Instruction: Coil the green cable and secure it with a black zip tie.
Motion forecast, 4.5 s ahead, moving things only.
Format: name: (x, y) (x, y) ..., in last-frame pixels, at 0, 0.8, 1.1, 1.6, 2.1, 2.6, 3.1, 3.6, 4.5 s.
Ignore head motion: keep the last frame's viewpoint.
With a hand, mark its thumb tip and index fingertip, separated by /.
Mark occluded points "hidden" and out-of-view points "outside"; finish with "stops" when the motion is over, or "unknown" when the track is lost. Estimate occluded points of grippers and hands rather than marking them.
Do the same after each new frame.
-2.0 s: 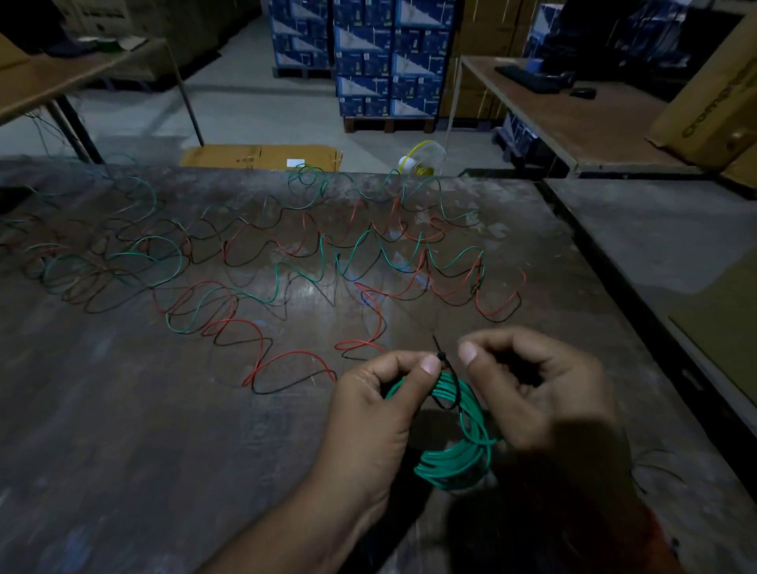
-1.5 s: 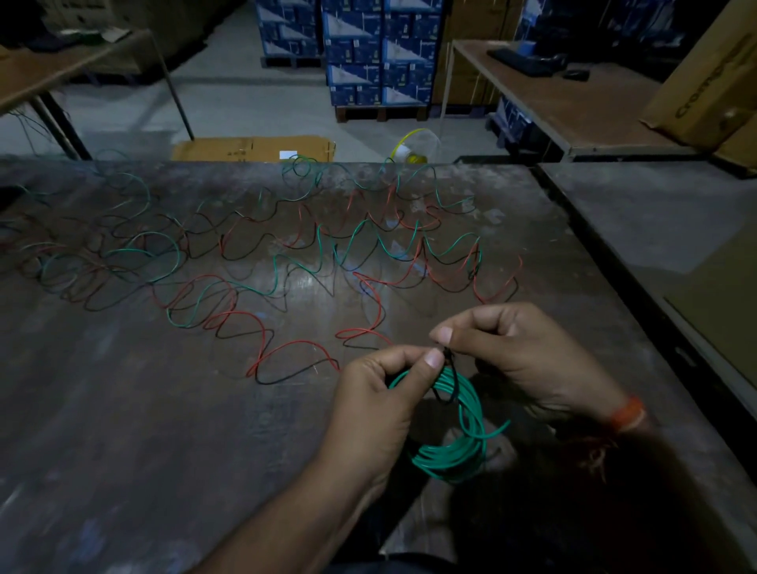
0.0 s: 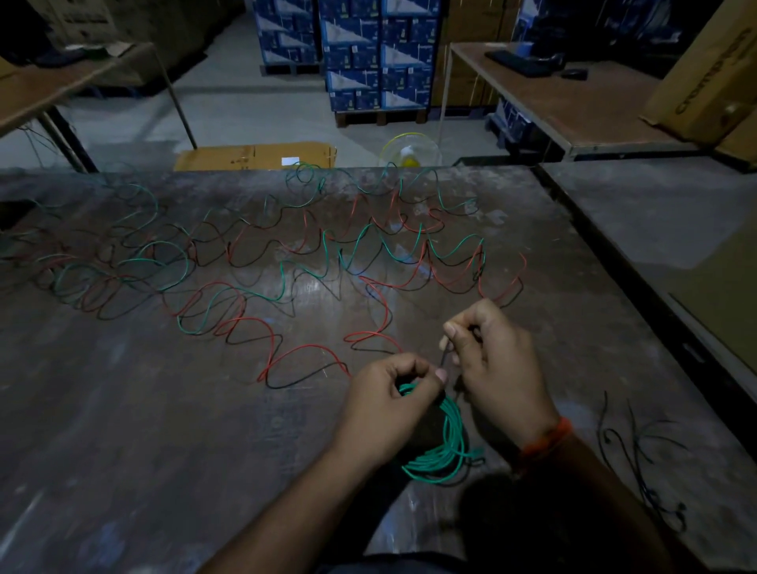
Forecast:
coiled green cable: (440, 438) (467, 425) (503, 477) (446, 366) (423, 361) (443, 371) (442, 367) (444, 365) (620, 336)
black zip tie: (445, 356) (470, 337) (523, 380) (434, 291) (394, 292) (420, 293) (426, 295) (431, 292) (667, 300)
left hand: (448, 373)/(443, 380) (456, 373)/(444, 388) (499, 430)/(495, 442) (416, 325)/(418, 341) (390, 326)/(397, 338) (419, 329)/(420, 339) (410, 337)/(407, 347) (413, 333)/(413, 340) (564, 334)/(560, 318)
right hand: (452, 324)/(454, 335) (466, 300)/(466, 306) (516, 286)/(515, 295) (474, 342)/(483, 357) (451, 363)/(444, 358) (446, 373)/(444, 367) (430, 373)/(419, 354) (447, 367)/(429, 379) (588, 358)/(586, 358)

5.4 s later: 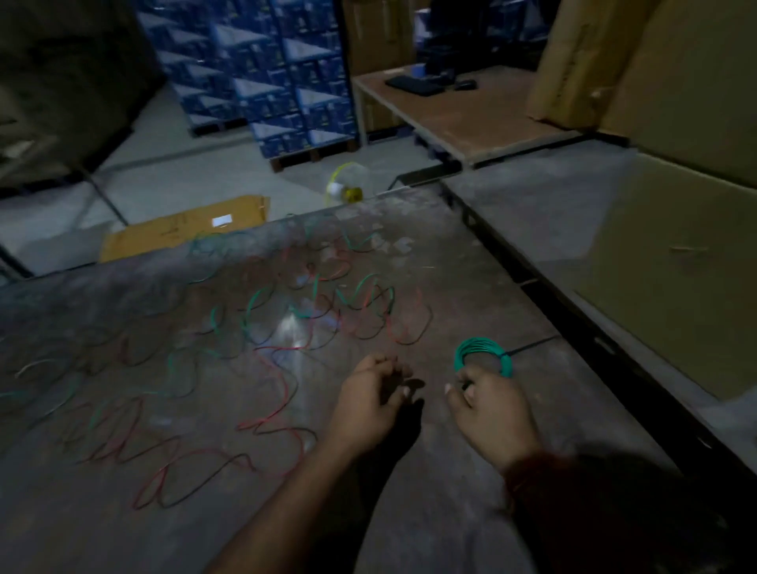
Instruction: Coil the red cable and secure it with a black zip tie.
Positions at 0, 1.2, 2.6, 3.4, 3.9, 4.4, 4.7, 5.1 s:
black zip tie: (530, 347) (520, 362) stops
red cable: (248, 426) (217, 438) outside outside outside outside outside outside
left hand: (404, 386)/(410, 370) (197, 433)/(205, 430) outside outside outside outside outside outside
right hand: (449, 384)/(457, 376) (239, 459)/(231, 459) outside/(70, 554) outside outside outside outside outside

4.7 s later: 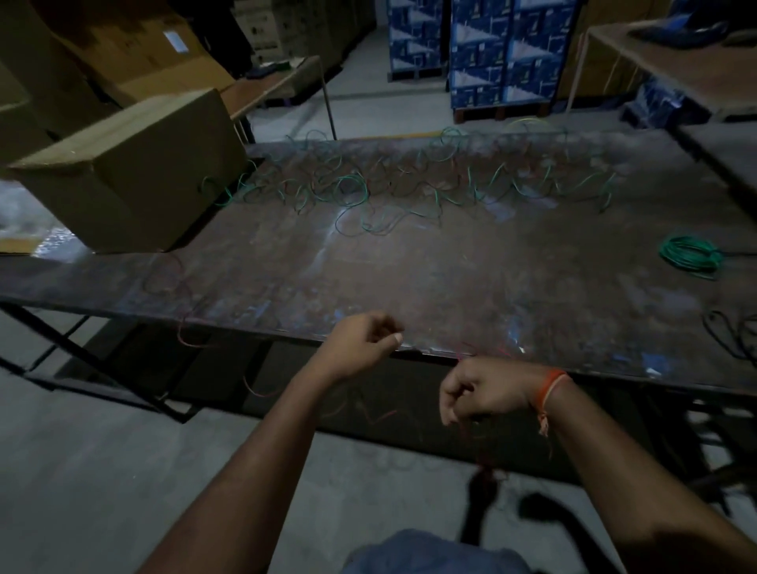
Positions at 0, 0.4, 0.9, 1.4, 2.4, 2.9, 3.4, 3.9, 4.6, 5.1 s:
red cable: (464, 424) (391, 350) (392, 281) (409, 277) (375, 338) (388, 298) (402, 309) (403, 311) (400, 315) (387, 303)
left hand: (398, 337)/(402, 331) (388, 362)/(400, 353) (340, 298)/(346, 308) (365, 266)/(371, 284) (368, 255)/(384, 262) (387, 283)/(387, 307) (386, 278)/(405, 290) (389, 286)/(409, 297) (384, 294)/(400, 298) (369, 287)/(373, 285)
right hand: (453, 411)/(443, 419) (407, 380)/(395, 384) (441, 308)/(434, 305) (429, 291)/(412, 299) (388, 351)/(399, 362) (403, 294)/(401, 295) (417, 280)/(416, 286) (418, 282)/(415, 286) (412, 288)/(407, 297) (410, 300)/(406, 312)

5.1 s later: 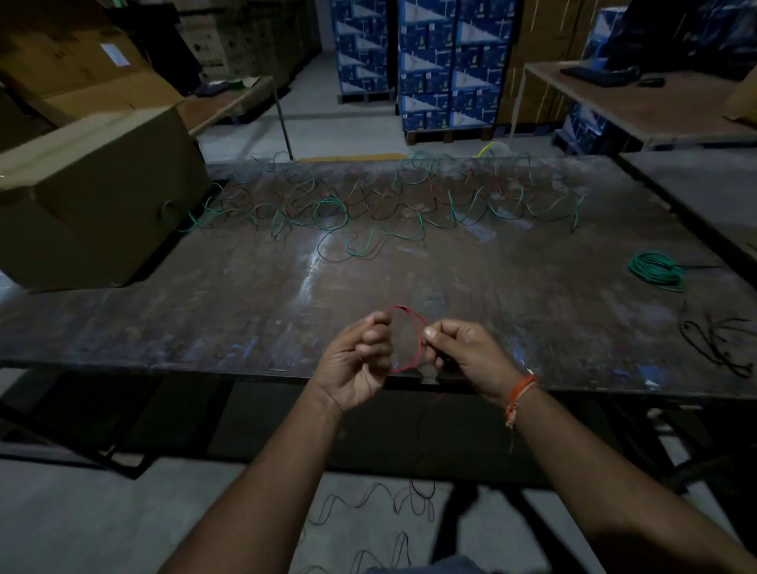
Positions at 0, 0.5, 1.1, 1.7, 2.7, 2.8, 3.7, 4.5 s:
red cable: (405, 337) (372, 315) (395, 351) (416, 339) (427, 343) (427, 344) (348, 315) (406, 350)
left hand: (386, 322)/(391, 319) (349, 304)/(362, 292) (411, 320)/(413, 347) (399, 323)/(413, 332) (409, 324)/(421, 328) (408, 328)/(424, 328) (330, 307)/(322, 299) (386, 324)/(408, 337)
right hand: (426, 332)/(424, 345) (443, 368)/(451, 377) (413, 338)/(405, 329) (426, 320)/(415, 333) (438, 301)/(446, 332) (440, 304)/(441, 336) (458, 381)/(462, 384) (416, 315)/(412, 312)

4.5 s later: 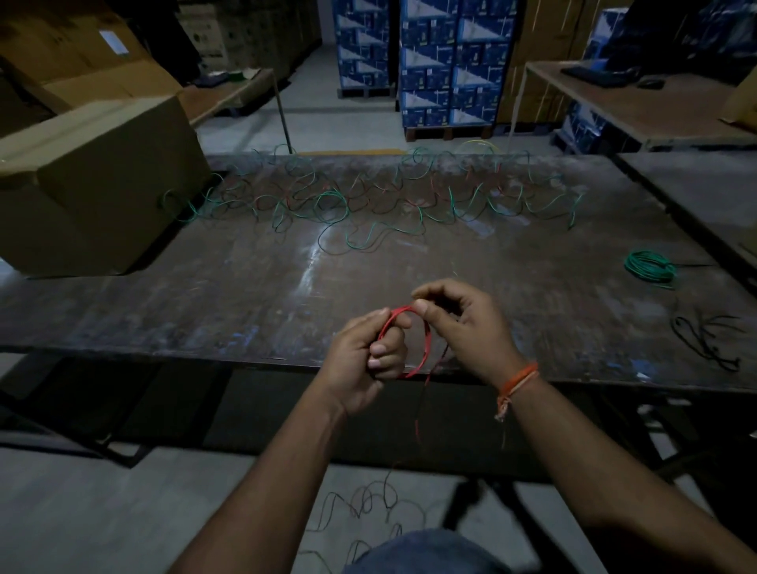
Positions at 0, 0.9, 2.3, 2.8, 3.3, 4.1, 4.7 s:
red cable: (407, 337) (347, 303) (408, 339) (360, 309) (362, 320) (401, 351) (415, 348)
left hand: (388, 312)/(409, 325) (319, 286)/(316, 289) (384, 317)/(388, 323) (331, 299)/(329, 301) (327, 295)/(338, 299) (389, 332)/(391, 348) (393, 322)/(391, 338)
right hand: (417, 304)/(413, 301) (446, 385)/(443, 385) (425, 325)/(415, 335) (454, 350)/(453, 355) (414, 409)/(405, 405) (413, 324)/(415, 323) (414, 416)/(410, 427)

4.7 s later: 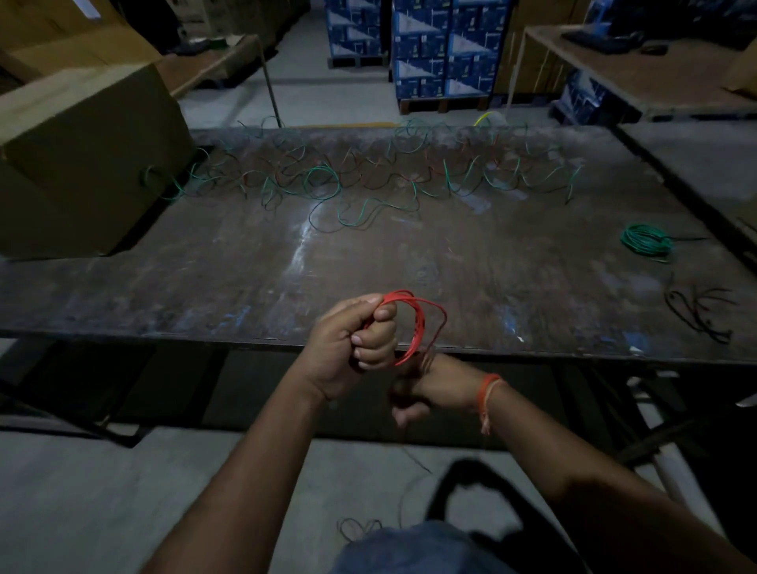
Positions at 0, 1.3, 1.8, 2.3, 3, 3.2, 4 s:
red cable: (408, 325) (422, 330) (455, 344) (490, 352) (497, 341) (457, 321) (439, 339)
left hand: (385, 300)/(383, 316) (410, 303)/(411, 319) (448, 323)/(460, 343) (478, 324)/(481, 344) (477, 319)/(472, 329) (434, 307)/(430, 313) (426, 305)/(434, 331)
right hand: (408, 393)/(404, 403) (433, 311)/(418, 299) (460, 335)/(455, 340) (498, 321)/(488, 336) (543, 361)/(535, 353) (552, 374)/(555, 367) (432, 309)/(428, 302)

